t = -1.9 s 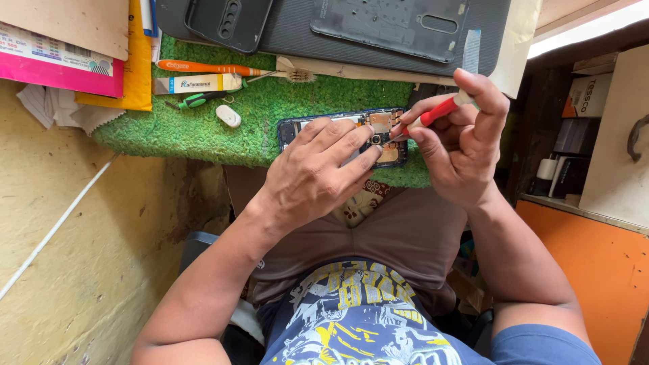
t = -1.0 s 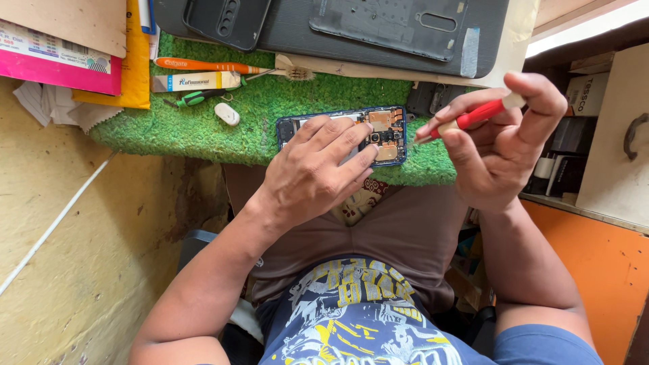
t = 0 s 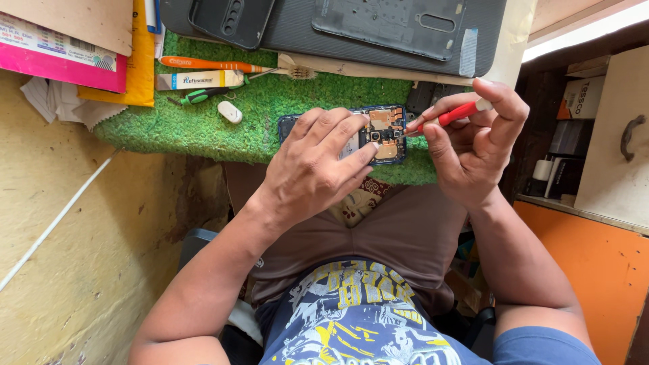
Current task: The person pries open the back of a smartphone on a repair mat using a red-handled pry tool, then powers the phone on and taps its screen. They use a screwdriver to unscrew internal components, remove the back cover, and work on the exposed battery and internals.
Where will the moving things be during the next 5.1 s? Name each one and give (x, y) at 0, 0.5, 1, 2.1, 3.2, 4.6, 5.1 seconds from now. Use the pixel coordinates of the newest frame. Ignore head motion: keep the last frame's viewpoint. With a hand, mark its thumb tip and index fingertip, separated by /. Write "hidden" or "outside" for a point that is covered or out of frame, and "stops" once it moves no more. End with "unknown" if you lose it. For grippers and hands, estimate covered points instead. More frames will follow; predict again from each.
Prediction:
red screwdriver with white cap: (446, 118) (473, 115) (414, 157) (419, 182) (484, 116) (431, 127) (432, 126)
right hand: (429, 126)/(478, 91) (462, 131)/(498, 54) (411, 161)/(399, 141) (412, 167)/(393, 151) (477, 128)/(498, 71) (413, 135)/(453, 105) (414, 135)/(454, 107)

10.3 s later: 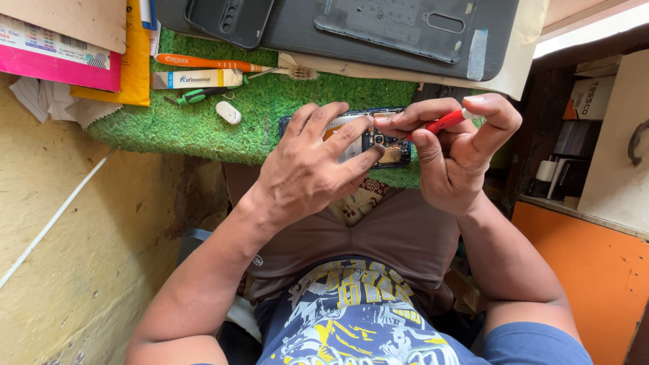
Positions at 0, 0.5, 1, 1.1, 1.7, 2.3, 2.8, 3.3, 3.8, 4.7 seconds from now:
red screwdriver with white cap: (436, 126) (437, 131) (429, 142) (432, 139) (435, 135) (434, 137) (417, 146) (398, 137) (400, 136) (393, 135)
right hand: (418, 132)/(455, 103) (418, 136)/(456, 108) (412, 146)/(452, 133) (415, 144)/(451, 123) (417, 140)/(457, 115) (417, 141)/(454, 120) (399, 153)/(440, 136) (387, 151)/(400, 128) (404, 143)/(413, 130) (396, 132)/(403, 121)

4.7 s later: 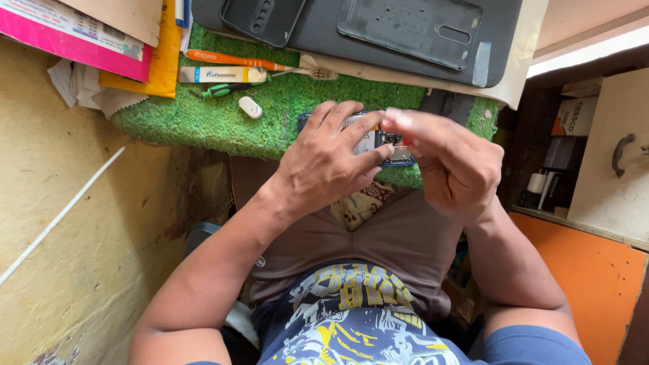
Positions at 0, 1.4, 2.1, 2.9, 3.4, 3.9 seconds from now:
blue smartphone: (359, 138) (359, 139) (359, 140) (360, 140) (326, 91) (357, 86)
red screwdriver with white cap: (402, 136) (409, 143) (405, 136) (492, 120) (379, 128) (414, 121)
left hand: (372, 167)/(390, 147) (371, 167)/(389, 146) (373, 167)/(390, 146) (364, 175)/(383, 116) (277, 103)/(339, 74) (304, 78)/(380, 71)
right hand: (404, 133)/(412, 122) (410, 135)/(414, 123) (410, 139)/(415, 126) (482, 118)/(530, 81) (392, 134)/(380, 122) (390, 145)/(425, 99)

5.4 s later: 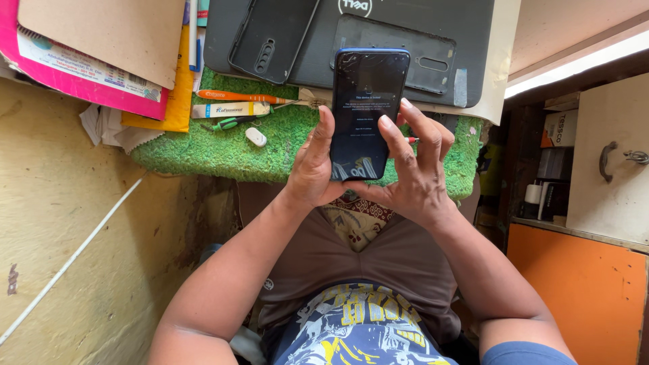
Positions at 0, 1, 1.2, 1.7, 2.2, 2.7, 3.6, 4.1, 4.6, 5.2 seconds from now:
left hand: (320, 110)/(371, 107) (318, 110)/(386, 110) (320, 109)/(387, 112) (323, 116)/(384, 114) (322, 113)/(389, 107) (321, 115)/(386, 110) (321, 117)/(384, 111) (320, 111)/(386, 115) (320, 112)/(385, 115) (319, 115)/(384, 107)
right hand: (344, 182)/(385, 120) (345, 184)/(411, 119) (348, 186)/(411, 118) (345, 179)/(398, 111) (343, 183)/(412, 109) (343, 183)/(411, 112) (343, 182)/(412, 111) (346, 186)/(407, 112) (375, 165)/(414, 116) (373, 182)/(376, 145)

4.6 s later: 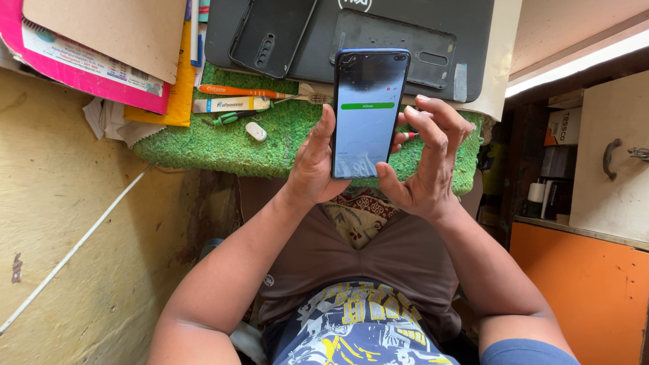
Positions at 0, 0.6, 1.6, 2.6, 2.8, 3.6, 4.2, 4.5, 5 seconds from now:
blue smartphone: (367, 113) (366, 112) (356, 101) (367, 114) stops
left hand: (320, 108)/(386, 111) (319, 110)/(384, 103) (309, 100)/(377, 91) (320, 110)/(387, 102) (321, 111)/(385, 104) (318, 107)/(383, 104) (318, 104)/(382, 110) (319, 106)/(384, 108) (324, 111)/(387, 102)
right hand: (375, 161)/(414, 111) (373, 178)/(376, 140) (363, 164)/(415, 112) (384, 158)/(406, 107) (387, 158)/(404, 117) (382, 159)/(404, 117) (383, 160)/(403, 113) (384, 165)/(403, 121) (375, 174)/(427, 99)

